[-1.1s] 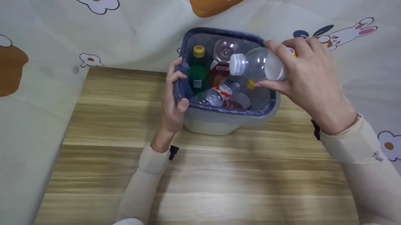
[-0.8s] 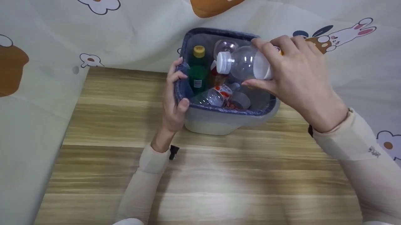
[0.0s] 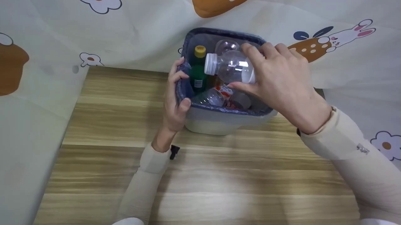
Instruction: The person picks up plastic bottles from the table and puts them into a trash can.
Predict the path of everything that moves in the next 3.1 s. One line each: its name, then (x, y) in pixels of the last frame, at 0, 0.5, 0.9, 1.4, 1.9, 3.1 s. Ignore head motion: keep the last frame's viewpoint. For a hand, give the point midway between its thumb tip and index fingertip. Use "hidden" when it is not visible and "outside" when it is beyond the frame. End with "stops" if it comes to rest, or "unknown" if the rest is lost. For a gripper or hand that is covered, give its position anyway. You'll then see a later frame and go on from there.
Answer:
clear plastic bottle with white cap and white-and-yellow label: (241, 67) (224, 69) (221, 92) stops
left hand: (186, 88) (185, 88) (185, 88) (185, 88) (169, 79) (171, 84)
right hand: (235, 69) (219, 66) (223, 54) unknown

